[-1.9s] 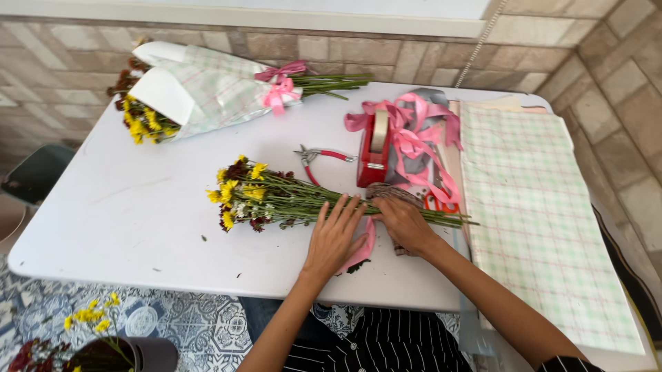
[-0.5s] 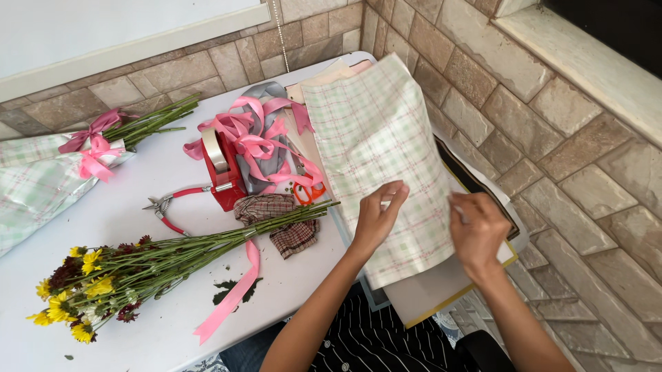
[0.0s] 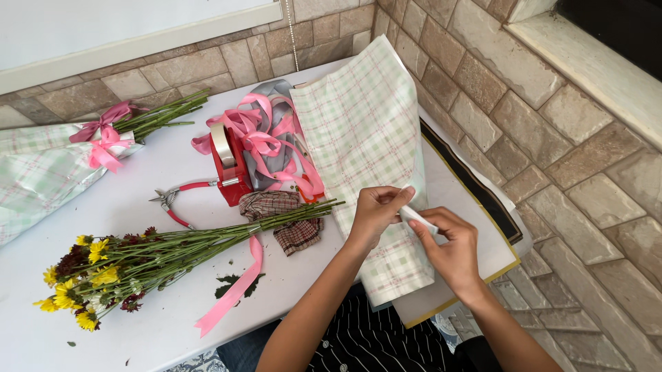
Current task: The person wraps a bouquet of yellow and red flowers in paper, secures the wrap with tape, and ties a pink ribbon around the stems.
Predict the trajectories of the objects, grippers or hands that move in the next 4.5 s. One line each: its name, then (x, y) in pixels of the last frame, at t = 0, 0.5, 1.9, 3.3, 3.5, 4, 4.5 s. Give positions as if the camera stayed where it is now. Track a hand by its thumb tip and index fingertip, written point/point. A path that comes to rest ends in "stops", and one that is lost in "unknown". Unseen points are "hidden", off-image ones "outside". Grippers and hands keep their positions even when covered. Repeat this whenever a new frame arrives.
green plaid wrapping paper sheet: (364, 170) (403, 177) (323, 211) (286, 160) (278, 174) (269, 185) (275, 181)
left hand: (413, 190)/(411, 194) (335, 178)/(325, 189) (164, 294)/(155, 314) (163, 282)/(170, 305) (164, 290)/(167, 312) (167, 299)/(172, 309) (141, 305)/(98, 301)
right hand: (408, 221)/(411, 227) (512, 177)/(523, 203) (453, 202)/(438, 182) (416, 124)/(414, 121) (403, 132)/(404, 130) (353, 163)/(352, 145) (302, 232)/(273, 220)

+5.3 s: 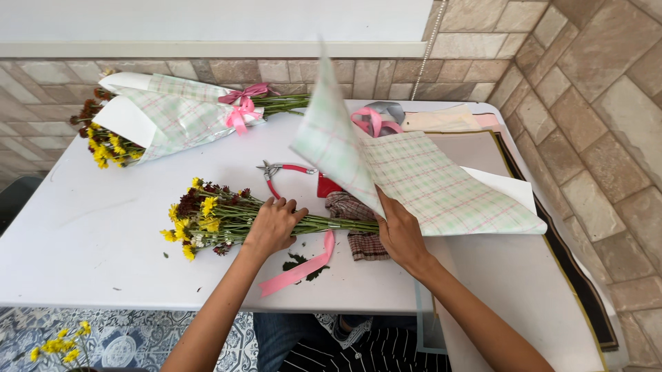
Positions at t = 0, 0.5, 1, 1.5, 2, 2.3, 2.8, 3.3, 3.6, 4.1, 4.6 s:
bunch of yellow and red flowers: (248, 219) (215, 250) (213, 266) (132, 303) (147, 290) (153, 282) (201, 241) (273, 210) (272, 210) (220, 223) (220, 226)
green plaid wrapping paper sheet: (398, 181) (347, 178) (346, 181) (313, 193) (314, 213) (295, 220) (276, 229) (284, 233) (290, 230) (272, 232) (266, 230)
left hand: (290, 239)/(305, 211) (269, 242)/(292, 229) (268, 261)/(286, 255) (215, 282)/(252, 264) (243, 272)/(269, 259) (242, 262)/(268, 254) (276, 247)/(294, 251) (221, 218)/(216, 203) (243, 205)/(236, 176) (227, 227)/(196, 215) (223, 226)/(191, 217)
right hand: (381, 213)/(379, 191) (334, 215)/(315, 187) (314, 219)/(299, 191) (267, 243)/(258, 212) (238, 273)/(222, 260) (228, 326)/(211, 305) (289, 279)/(301, 233) (316, 248)/(328, 217) (316, 250)/(326, 221) (273, 255)/(282, 227) (265, 248)/(276, 229)

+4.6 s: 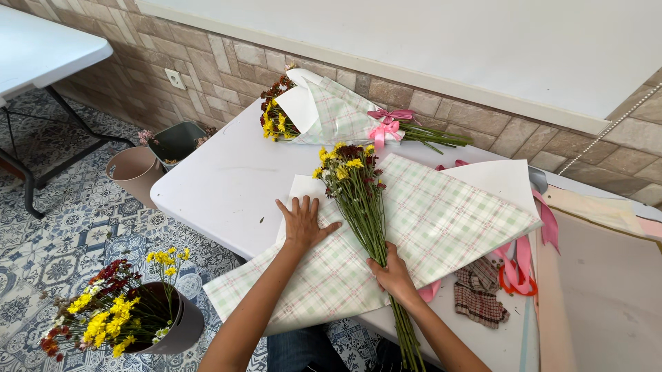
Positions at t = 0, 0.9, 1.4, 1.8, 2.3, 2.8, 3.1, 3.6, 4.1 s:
green plaid wrapping paper sheet: (372, 243) (376, 244) (382, 244) (381, 243) (382, 244) (382, 244) (386, 242) (408, 235) (406, 237)
left hand: (340, 223)/(315, 204) (342, 222)/(326, 198) (337, 222)/(321, 203) (336, 222)/(320, 201) (337, 318)/(357, 264) (336, 303)/(358, 290) (341, 296)/(350, 296) (373, 289)/(377, 284) (368, 292)/(368, 290)
right hand: (372, 260)/(384, 247) (369, 262)/(386, 234) (367, 262)/(386, 234) (367, 260)/(385, 232) (362, 262)/(383, 234) (363, 262)/(376, 236) (362, 262)/(375, 237) (384, 270)/(379, 262) (372, 269)/(381, 242)

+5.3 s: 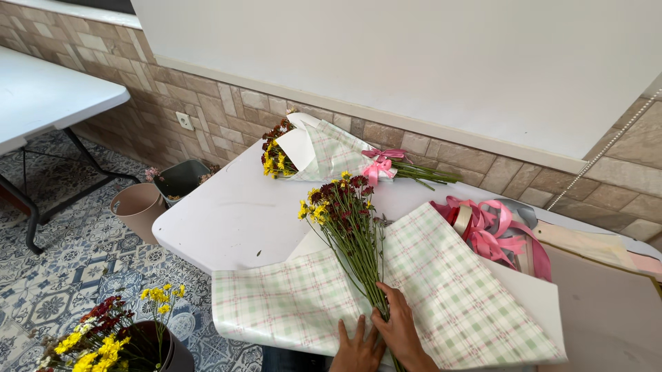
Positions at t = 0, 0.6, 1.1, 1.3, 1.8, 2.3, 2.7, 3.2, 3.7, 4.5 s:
green plaid wrapping paper sheet: (393, 289) (396, 294) (395, 290) (398, 290) (419, 289) (421, 284) (433, 287) (433, 287) (434, 290) (426, 291)
left hand: (384, 350)/(389, 330) outside/(392, 337) (371, 356)/(376, 351) (367, 341)/(377, 338) (376, 326)/(411, 310) (406, 313)/(388, 298) (402, 315)/(397, 291) (391, 312)/(388, 289) (395, 315)/(388, 288) (393, 315)/(390, 276)
right hand: (377, 309)/(377, 282) (376, 309)/(377, 282) (376, 308)/(376, 282) (376, 308)/(376, 291) (402, 313)/(394, 290) (404, 315)/(402, 285) (400, 311)/(398, 292) (391, 315)/(390, 298) (398, 308)/(415, 280) (395, 320)/(398, 281)

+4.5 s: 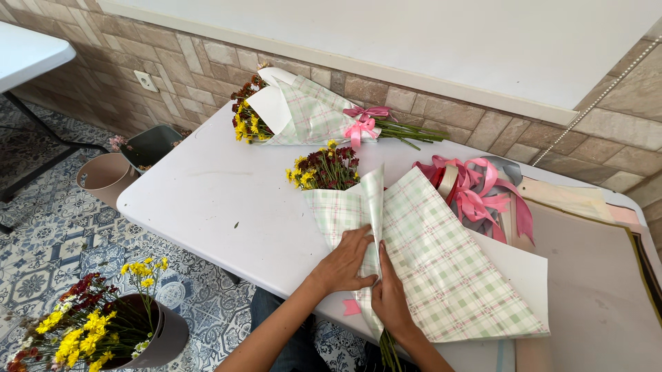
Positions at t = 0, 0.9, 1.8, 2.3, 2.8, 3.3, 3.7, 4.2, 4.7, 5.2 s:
left hand: (377, 278)/(374, 240) (370, 251)/(357, 216) (370, 261)/(367, 231) (371, 259)/(366, 230) stops
right hand: (379, 282)/(383, 245) (353, 307)/(363, 266) (360, 307)/(363, 273) (420, 310)/(421, 313) (495, 316)/(535, 300) (522, 332)/(545, 333) (514, 335)/(495, 331) (447, 303)/(505, 278) (404, 316)/(425, 292) (426, 303)/(410, 286)

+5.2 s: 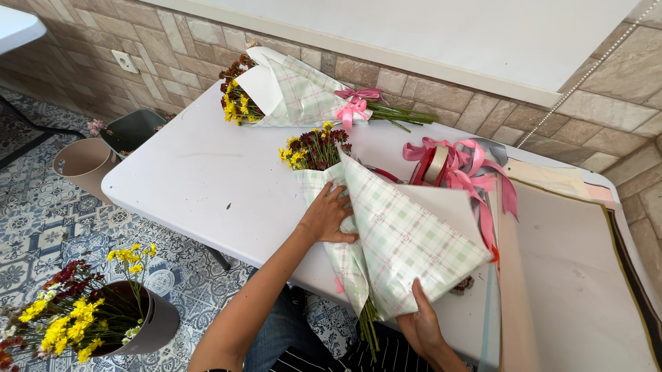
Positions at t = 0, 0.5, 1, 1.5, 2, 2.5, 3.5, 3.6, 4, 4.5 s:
green plaid wrapping paper sheet: (391, 238) (375, 235) (363, 232) (360, 234) (353, 232) (345, 232) (352, 231) stops
left hand: (359, 239)/(353, 212) (351, 229)/(337, 211) (310, 222)/(298, 199) (347, 280)/(353, 253) (343, 265)/(339, 244) (346, 259)/(342, 234) stops
right hand: (416, 281)/(400, 266) (400, 269)/(386, 258) (388, 269)/(388, 265) (383, 263)/(374, 251) (374, 260)/(374, 250) (375, 260)/(389, 227) (374, 211)/(372, 194) (373, 218)/(373, 204) (408, 225)/(423, 212) (382, 254)/(411, 233)

